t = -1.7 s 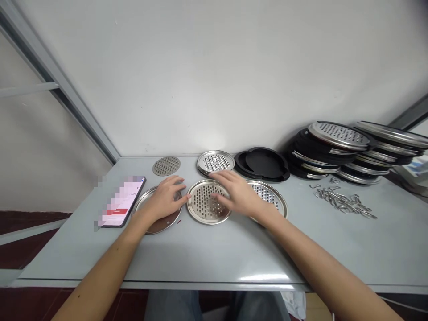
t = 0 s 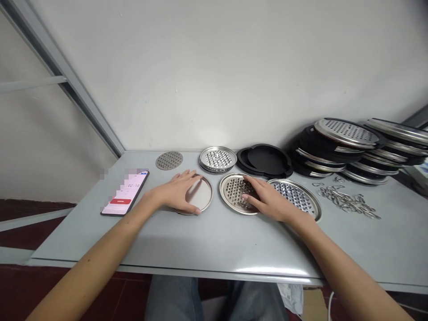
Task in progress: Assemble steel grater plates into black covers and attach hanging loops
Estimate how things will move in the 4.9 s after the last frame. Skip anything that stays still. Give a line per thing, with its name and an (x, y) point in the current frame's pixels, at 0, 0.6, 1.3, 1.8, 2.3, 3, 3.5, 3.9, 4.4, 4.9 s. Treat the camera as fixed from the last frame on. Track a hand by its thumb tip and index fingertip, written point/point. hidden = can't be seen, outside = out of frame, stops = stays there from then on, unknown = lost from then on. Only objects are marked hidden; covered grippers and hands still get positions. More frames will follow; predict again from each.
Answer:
flat perforated steel disc: (169, 160) (169, 160) (170, 160) (171, 162) (171, 164) (205, 184) (206, 182) (204, 187) (194, 194) (195, 195)
left hand: (194, 212)/(198, 175) (173, 165)/(172, 163) (169, 166)/(171, 167) (171, 167)/(171, 169) (166, 168)/(168, 170) (193, 185)/(194, 191) (191, 183)/(194, 183) (183, 196)/(182, 175) (181, 212)/(186, 178) (184, 207)/(186, 175)
right hand: (244, 195)/(241, 176) (243, 197)/(239, 178) (242, 197)/(240, 180) (242, 197)/(240, 180) (242, 196)/(240, 179) (217, 168)/(216, 171) (220, 168)/(220, 172) (216, 175)/(217, 176) (211, 189)/(209, 188) (211, 191)/(208, 187)

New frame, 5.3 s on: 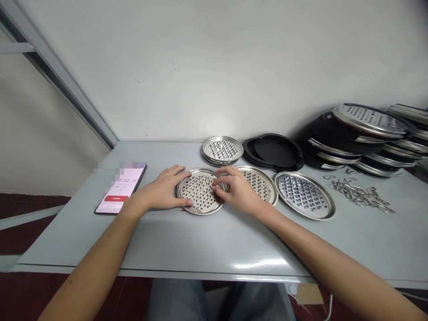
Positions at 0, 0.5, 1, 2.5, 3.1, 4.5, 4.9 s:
left hand: (192, 204)/(191, 172) (195, 199)/(195, 172) (193, 193)/(195, 171) (190, 189)/(194, 172) (197, 199)/(196, 172) (207, 206)/(201, 172) (207, 207)/(201, 169)
right hand: (216, 187)/(213, 187) (216, 184)/(215, 187) (217, 182)/(216, 187) (216, 181)/(215, 184) (216, 193)/(212, 178) (213, 202)/(205, 180) (213, 201)/(209, 189)

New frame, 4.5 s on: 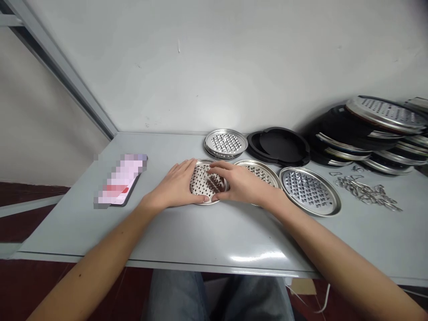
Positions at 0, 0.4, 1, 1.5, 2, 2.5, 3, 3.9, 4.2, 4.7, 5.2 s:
left hand: (210, 200)/(204, 165) (209, 201)/(204, 162) (209, 201)/(204, 163) (209, 201)/(205, 164) (209, 201)/(202, 162) (209, 196)/(200, 160) (197, 179)/(196, 164) (190, 161)/(195, 162) (198, 178)/(195, 162) (201, 189)/(199, 165) (203, 202)/(203, 165)
right hand: (215, 196)/(207, 173) (216, 194)/(211, 182) (215, 192)/(209, 182) (216, 192)/(207, 171) (216, 187)/(203, 165) (230, 182)/(222, 168) (225, 183)/(218, 175) (223, 179)/(220, 177) (222, 179)/(218, 178) (222, 177)/(221, 179) (223, 176)/(220, 180)

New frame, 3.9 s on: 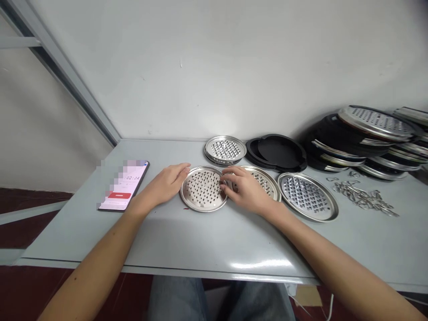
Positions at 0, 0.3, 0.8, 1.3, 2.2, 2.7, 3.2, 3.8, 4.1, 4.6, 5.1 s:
left hand: (191, 168)/(195, 168) (199, 184)/(196, 168) (201, 194)/(199, 171) (203, 207)/(203, 171) (206, 211)/(207, 170) (206, 211)/(206, 170) (202, 209)/(204, 167) (202, 212)/(205, 169) (200, 211)/(201, 169) (196, 210)/(197, 168) unknown
right hand: (223, 185)/(220, 182) (222, 185)/(218, 183) (222, 182)/(221, 184) (223, 181)/(220, 186) (222, 179)/(221, 185) (222, 180)/(221, 185) (222, 181)/(221, 185) (222, 180)/(221, 184) (224, 181)/(222, 182) (232, 177)/(229, 175) (223, 192)/(219, 181)

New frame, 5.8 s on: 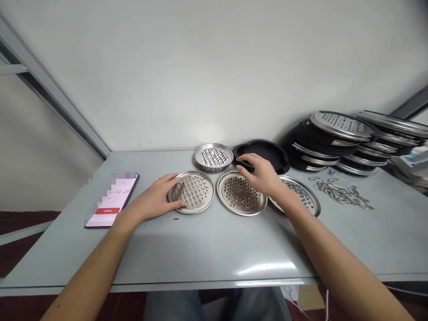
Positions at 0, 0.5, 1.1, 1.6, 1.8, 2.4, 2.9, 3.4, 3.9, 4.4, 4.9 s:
perforated steel lid: (214, 156) (214, 156) (215, 157) (203, 164) (199, 160) (200, 180) (203, 182) (226, 159) (201, 187) (195, 190) (193, 189)
left hand: (186, 203)/(184, 177) (189, 203)/(186, 179) (187, 196)/(185, 178) (177, 182)/(181, 166) (173, 182)/(175, 164) (183, 174)/(186, 169) (179, 172)/(189, 167) (181, 177)/(187, 169) (189, 206)/(185, 164) (183, 212)/(183, 170) (185, 211)/(182, 169)
right hand: (237, 168)/(234, 162) (229, 175)/(221, 165) (231, 167)/(226, 167) (238, 165)/(236, 159) (230, 168)/(228, 165) (201, 214)/(215, 160) (206, 209)/(216, 163) (256, 153)/(221, 154) (208, 213)/(212, 174) (200, 215)/(202, 170) (199, 218)/(204, 173)

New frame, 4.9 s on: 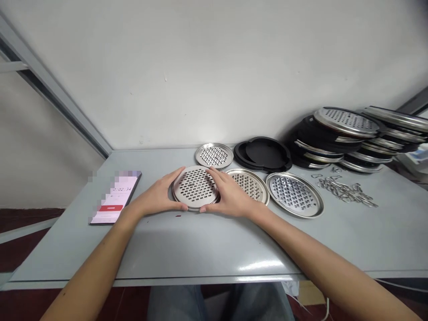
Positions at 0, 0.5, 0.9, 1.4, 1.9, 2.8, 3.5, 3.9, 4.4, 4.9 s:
round steel base tray with printed underside: (195, 191) (192, 194) (194, 193) (195, 193) (195, 192) (192, 193) (188, 182) (187, 182) (193, 175) (195, 176)
perforated steel lid: (195, 186) (192, 189) (194, 188) (194, 188) (195, 188) (191, 189) (187, 172) hidden hidden hidden
left hand: (187, 208)/(184, 166) (183, 211)/(182, 169) (185, 210)/(183, 168) (189, 212)/(185, 169) (189, 213)/(186, 172) (187, 216)/(186, 172) (181, 183)/(182, 175) (176, 173)/(180, 172) (176, 174)/(181, 178) (177, 172)/(183, 179)
right hand: (201, 215)/(206, 170) (200, 216)/(203, 174) (201, 214)/(203, 173) (202, 211)/(203, 174) (206, 204)/(205, 175) (203, 211)/(202, 178) (204, 179)/(201, 173) (208, 178)/(209, 181) (215, 168)/(215, 176) (210, 178)/(213, 176)

